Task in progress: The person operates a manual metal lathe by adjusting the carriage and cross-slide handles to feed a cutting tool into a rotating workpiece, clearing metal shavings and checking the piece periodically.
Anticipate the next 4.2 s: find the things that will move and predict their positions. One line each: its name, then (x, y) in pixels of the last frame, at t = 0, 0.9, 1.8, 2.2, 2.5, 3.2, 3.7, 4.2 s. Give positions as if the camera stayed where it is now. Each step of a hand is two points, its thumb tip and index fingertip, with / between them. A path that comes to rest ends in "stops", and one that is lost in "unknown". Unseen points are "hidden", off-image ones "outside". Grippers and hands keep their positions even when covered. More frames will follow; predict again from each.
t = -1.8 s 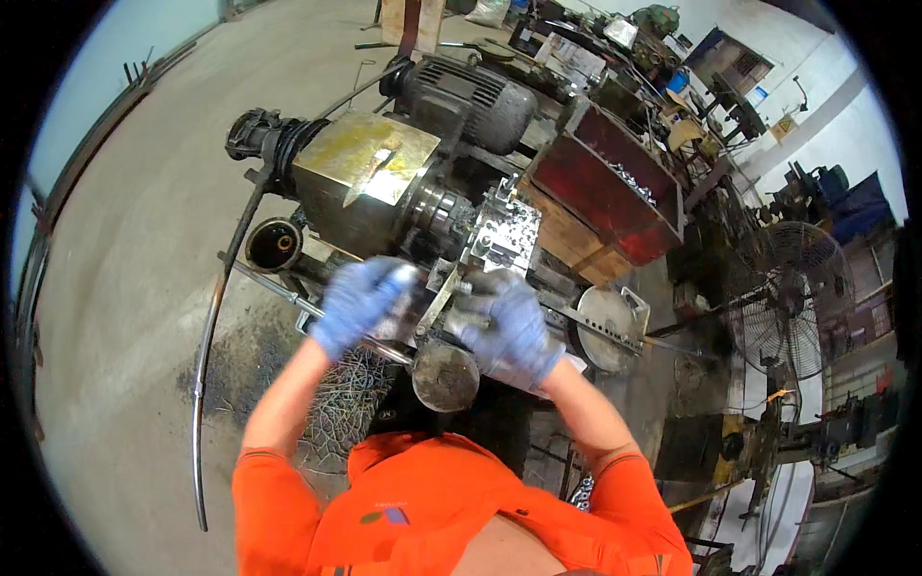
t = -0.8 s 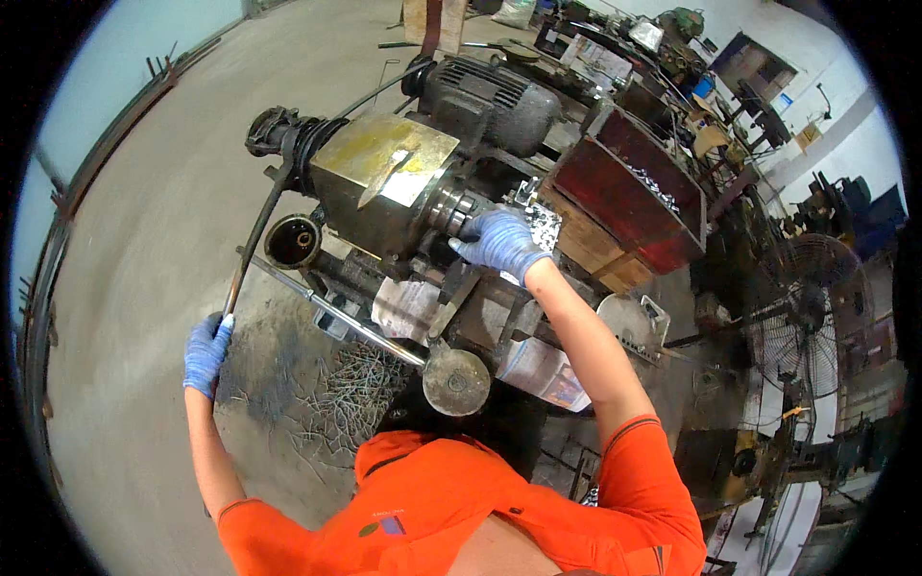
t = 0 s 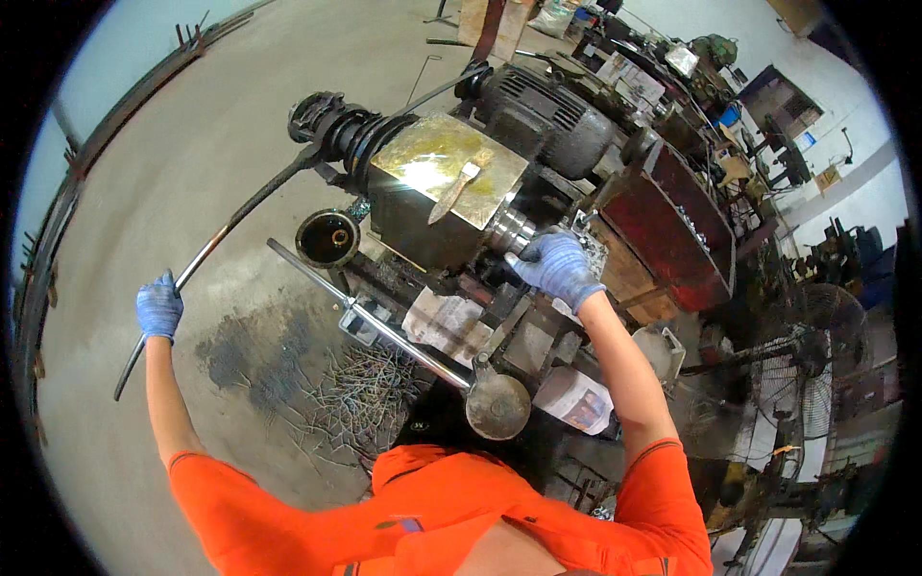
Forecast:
long bent steel clamping lever: (210, 246) (233, 275) stops
steel carriage feed lever with disc hub: (713, 399) (709, 396) (652, 466) (644, 471) stops
lathe carriage with steel tool block: (583, 251) (583, 251) (581, 271) (570, 269) (574, 269) stops
left hand: (170, 289)/(166, 273) (334, 310)/(329, 304) (297, 252)/(300, 256) stops
right hand: (510, 261)/(524, 260) (677, 381)/(683, 380) (656, 521)/(661, 521) (638, 535)/(642, 540) stops

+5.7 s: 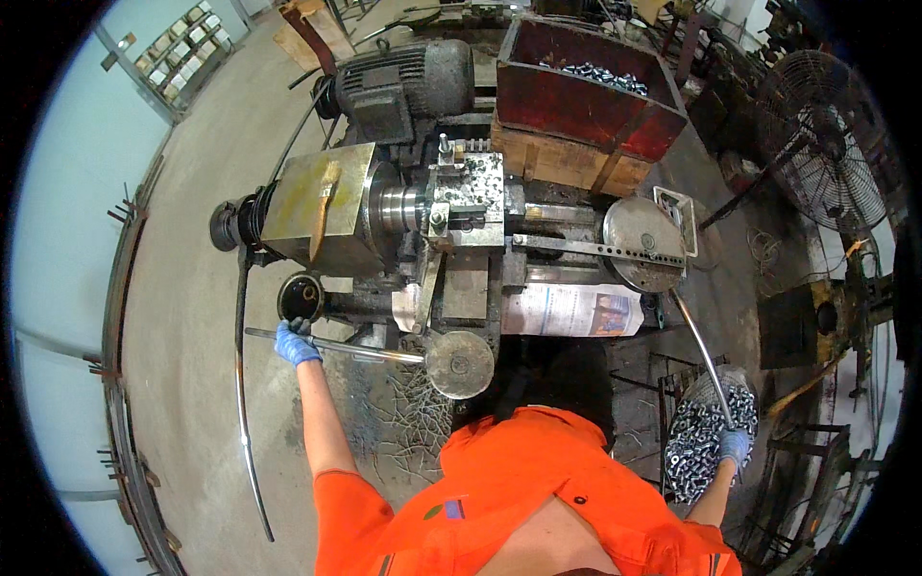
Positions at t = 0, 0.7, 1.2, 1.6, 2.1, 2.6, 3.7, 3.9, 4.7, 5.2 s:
long bent steel clamping lever: (239, 367) (239, 367) (239, 367) (239, 367) (239, 367) (239, 367) (239, 367) (239, 367) (266, 358) (254, 336)
steel carriage feed lever with disc hub: (706, 356) (706, 360) (705, 362) (705, 362) (717, 337) (724, 242) (732, 244) stops
small steel workpiece: (426, 211) (426, 211) (426, 211) (426, 211) (426, 211) (426, 211) (426, 211) (426, 211) (487, 158) (535, 120)
left hand: (282, 320)/(290, 319) (282, 321)/(289, 319) (282, 321)/(290, 320) (282, 322)/(289, 320) (281, 326)/(287, 324) (290, 326)/(302, 328) (368, 354)/(362, 355) (343, 359)/(333, 359) (281, 395)/(277, 410) (274, 360)/(255, 348)
right hand: (726, 430)/(734, 436) (724, 434)/(732, 438) (723, 435)/(730, 441) (721, 435)/(731, 437) (713, 343)/(725, 337) (712, 250)/(730, 232) (677, 278)/(685, 273) (565, 225)/(574, 212) (402, 242)/(422, 218) (505, 131)/(523, 122)

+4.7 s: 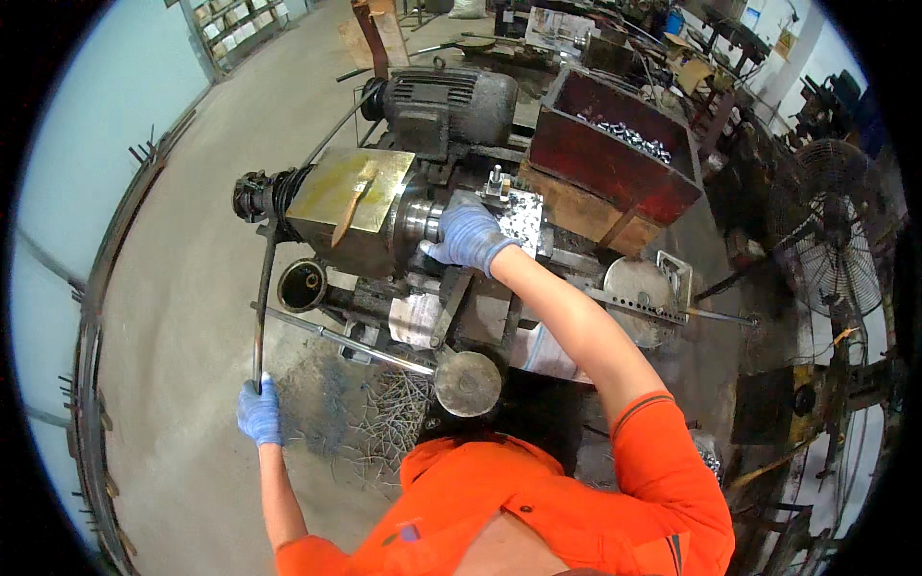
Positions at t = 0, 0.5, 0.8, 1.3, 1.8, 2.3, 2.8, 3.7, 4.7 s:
long bent steel clamping lever: (259, 334) (257, 309) (247, 338) stops
wooden-handled paintbrush: (354, 202) (354, 202) (354, 202) (416, 241) (416, 252) (332, 183) (348, 192) stops
small steel workpiece: (524, 189) (578, 165) hidden hidden hidden hidden hidden hidden hidden
left hand: (266, 375)/(258, 389) (270, 338)/(252, 321) (332, 242)/(307, 214) (407, 259)/(403, 241) (408, 277)/(403, 260) (318, 218)/(308, 197) (267, 234)/(251, 233) (300, 268)/(292, 252) (477, 301)/(487, 306)
right hand: (427, 249)/(450, 230) (556, 170)/(571, 165) (605, 212)/(621, 189) (626, 344)/(638, 337) (630, 353)/(637, 344) (651, 383)/(660, 385) (683, 434)/(690, 443) (678, 422)/(680, 430) (503, 351)/(510, 339)

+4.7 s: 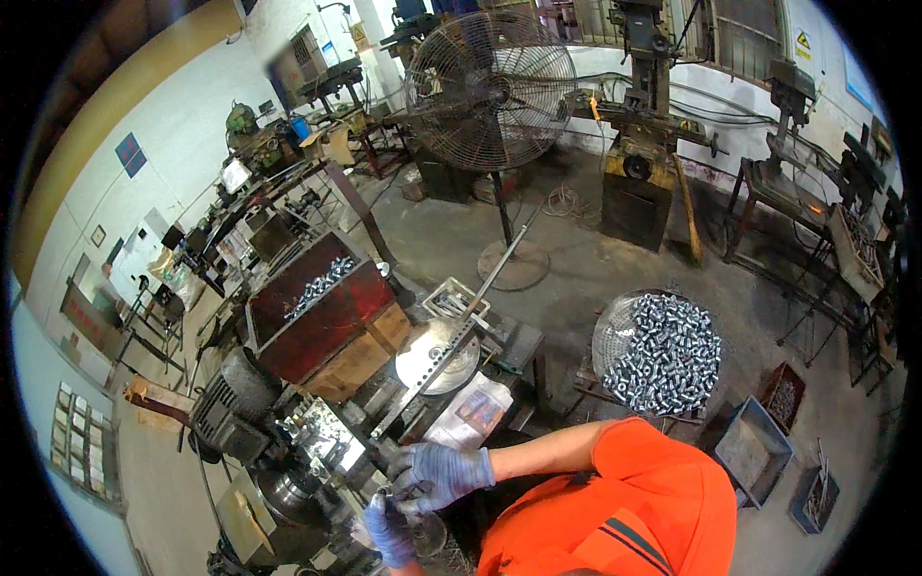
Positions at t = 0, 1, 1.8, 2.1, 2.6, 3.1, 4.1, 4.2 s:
small steel workpiece: hidden (367, 493) (332, 493) (315, 467) hidden hidden (310, 477) (310, 477)
left hand: (373, 500)/(386, 492) (360, 502)/(378, 489) (314, 555)/(335, 541) outside outside outside outside outside
right hand: (408, 508)/(403, 497) (390, 514)/(374, 509) (341, 507)/(332, 495) (327, 487)/(334, 466) (319, 493)/(327, 474) (317, 495)/(319, 465) (418, 371)/(420, 360) (433, 359)/(434, 349)

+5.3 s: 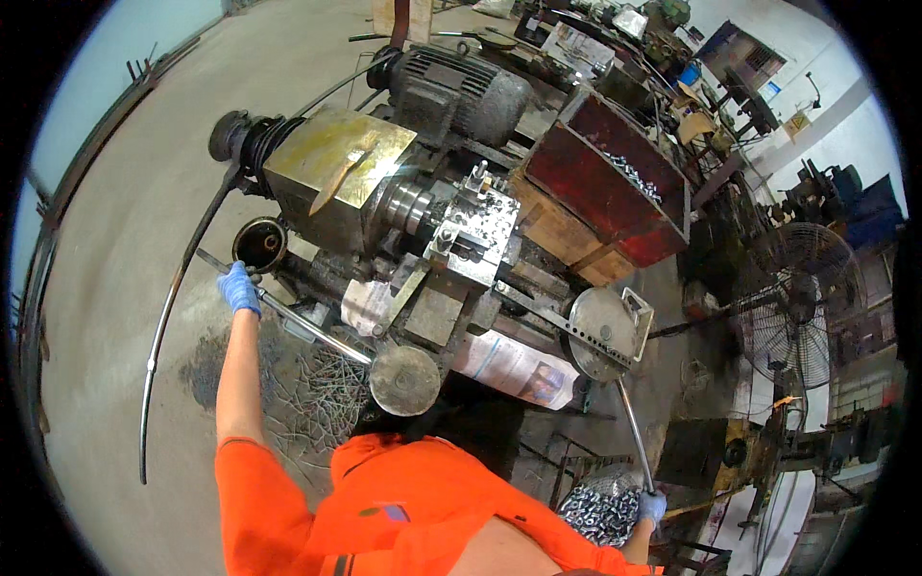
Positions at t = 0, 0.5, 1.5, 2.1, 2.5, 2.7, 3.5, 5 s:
steel carriage feed lever with disc hub: (637, 436) (629, 442) (628, 445) (627, 446) (626, 445) (625, 445) (615, 450) (612, 453)
right hand: (641, 486)/(647, 489) (629, 506)/(637, 511) (627, 511)/(636, 515) (626, 510)/(634, 517) (624, 511)/(633, 516) (622, 512)/(631, 517) (619, 515)/(625, 521) (614, 518)/(620, 525)

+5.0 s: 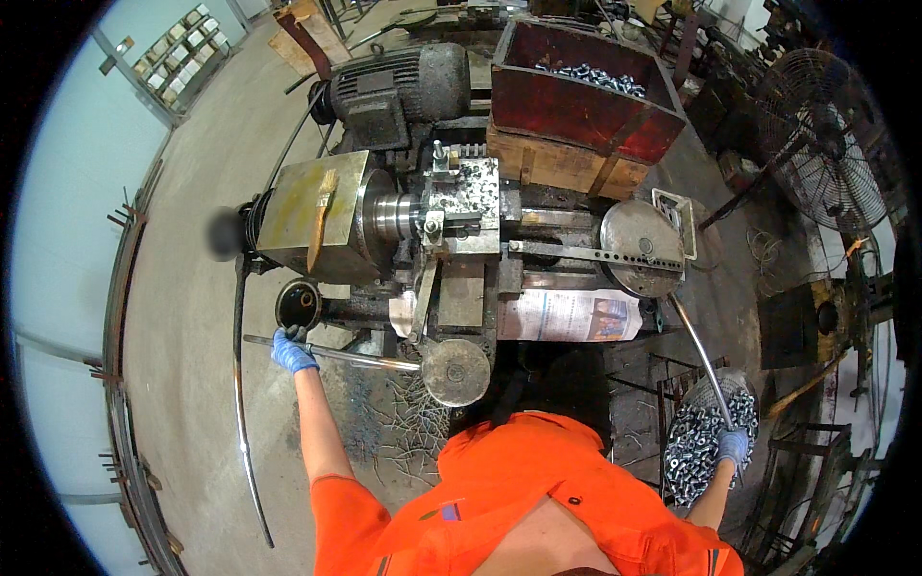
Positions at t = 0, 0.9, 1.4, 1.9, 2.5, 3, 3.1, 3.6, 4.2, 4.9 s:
steel carriage feed lever with disc hub: (706, 361) (704, 362) (704, 363) (704, 363) (703, 362) (724, 332) (738, 306) (728, 246) stops
left hand: (279, 328)/(284, 326) (278, 328)/(284, 327) (278, 328)/(285, 326) (279, 327)/(285, 326) (279, 328)/(286, 326) (279, 332)/(285, 332) (283, 330)/(289, 329) (280, 346)/(293, 342) (374, 343)/(369, 350) (297, 359)/(292, 355)
right hand: (726, 430)/(734, 435) (723, 431)/(731, 436) (721, 431)/(734, 422) (721, 436)/(730, 439) (716, 427)/(729, 429) (722, 331)/(734, 323) (733, 302)/(743, 296) (698, 280)/(721, 265) (661, 349)/(670, 348) (473, 226)/(475, 209)

